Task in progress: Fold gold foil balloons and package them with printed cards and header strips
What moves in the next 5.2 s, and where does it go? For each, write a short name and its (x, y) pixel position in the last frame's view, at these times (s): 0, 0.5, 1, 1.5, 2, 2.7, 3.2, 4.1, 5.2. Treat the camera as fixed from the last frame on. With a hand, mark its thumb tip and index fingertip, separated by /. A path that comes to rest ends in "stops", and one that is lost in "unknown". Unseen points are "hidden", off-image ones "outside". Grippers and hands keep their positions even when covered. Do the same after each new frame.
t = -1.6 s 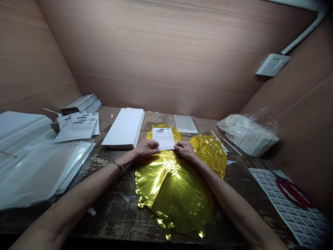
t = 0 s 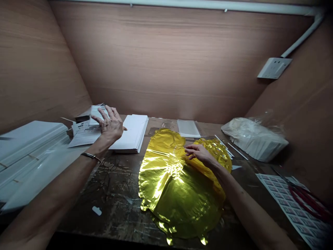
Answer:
printed card package with folded balloon: (100, 115) (117, 121) stops
gold foil balloon: (160, 174) (160, 174) (162, 167) (168, 164) (168, 170) (181, 163) (156, 157) (157, 161) (149, 95)
left hand: (129, 120)/(117, 107) (182, 164)/(181, 156) (178, 143)/(176, 144) (205, 165)/(205, 159) (179, 201)/(189, 176) (182, 184)/(181, 190) (161, 174)/(157, 179) (160, 197)/(167, 186) (139, 66)/(138, 67)
right hand: (185, 150)/(186, 150) (278, 189)/(267, 175) (266, 190)/(261, 183) (202, 174)/(198, 164) (193, 169)/(190, 166) unknown

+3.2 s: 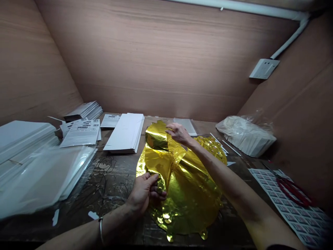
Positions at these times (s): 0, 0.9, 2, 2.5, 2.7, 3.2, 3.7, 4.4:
gold foil balloon: (158, 158) (158, 162) (148, 95) (178, 142) (182, 155) (182, 156) stops
left hand: (161, 175)/(156, 179) (160, 197)/(166, 186) (138, 62)/(135, 64) (142, 155)/(150, 156) (142, 163)/(145, 165) (200, 178)/(198, 160) (211, 189)/(207, 169) (211, 191)/(209, 169)
right hand: (166, 131)/(166, 128) (162, 164)/(158, 158) (168, 112)/(168, 115) (213, 139)/(209, 138) (211, 166)/(207, 165) (226, 170)/(214, 156) (229, 177)/(223, 171) (222, 166)/(228, 170)

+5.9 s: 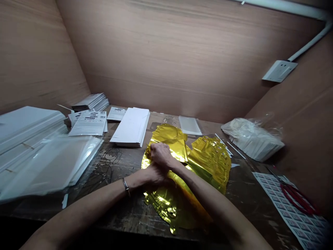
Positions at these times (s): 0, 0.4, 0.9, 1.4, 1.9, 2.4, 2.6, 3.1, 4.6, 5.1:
gold foil balloon: (169, 153) (169, 153) (167, 150) (170, 152) (170, 160) (168, 154) (171, 157) (171, 157) (173, 152) (171, 150)
right hand: (153, 151)/(151, 151) (153, 150)/(154, 150) (160, 154)/(155, 148) (176, 168)/(170, 162) (184, 169)/(172, 166) (188, 167)/(176, 163) (186, 168)/(176, 166) (192, 152)/(188, 146) (174, 144)/(178, 146) (180, 142)/(180, 143)

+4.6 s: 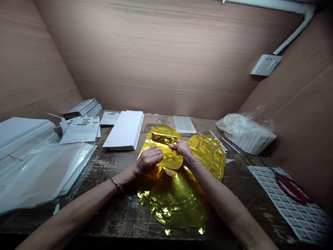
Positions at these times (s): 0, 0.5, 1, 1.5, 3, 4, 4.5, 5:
left hand: (160, 160)/(165, 158) (163, 154)/(163, 155) (161, 152)/(158, 151) (158, 154)/(159, 148) (153, 156)/(152, 150) (165, 152)/(166, 149) unknown
right hand: (168, 145)/(172, 146) (174, 142)/(174, 143) (170, 149)/(170, 146) (170, 154)/(170, 145) (170, 149)/(171, 150) (173, 152)/(168, 148) (182, 147)/(171, 142) (170, 168)/(165, 170)

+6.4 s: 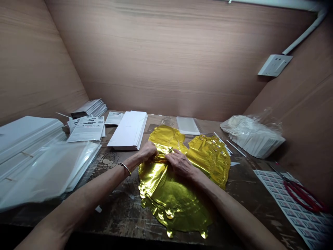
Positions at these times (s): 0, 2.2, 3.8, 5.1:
gold foil balloon: (164, 154) (170, 149) hidden hidden
white folding printed card: (127, 129) (130, 120) (176, 145) (192, 154)
left hand: (158, 153)/(158, 152) (128, 124)/(126, 123) (172, 139)/(174, 135) (198, 177)/(196, 154)
right hand: (170, 160)/(165, 159) (177, 144)/(180, 143) unknown

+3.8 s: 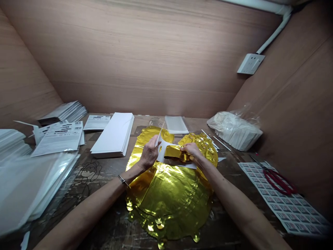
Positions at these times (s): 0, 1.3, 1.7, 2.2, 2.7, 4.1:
white folding printed card: (163, 147) (181, 154) (179, 155) (180, 154) (179, 151) (172, 158)
left hand: (159, 141)/(162, 137) (188, 178)/(185, 154) (189, 182)/(187, 155) (170, 135)/(168, 140) (176, 148)/(174, 143) (160, 139)/(160, 146)

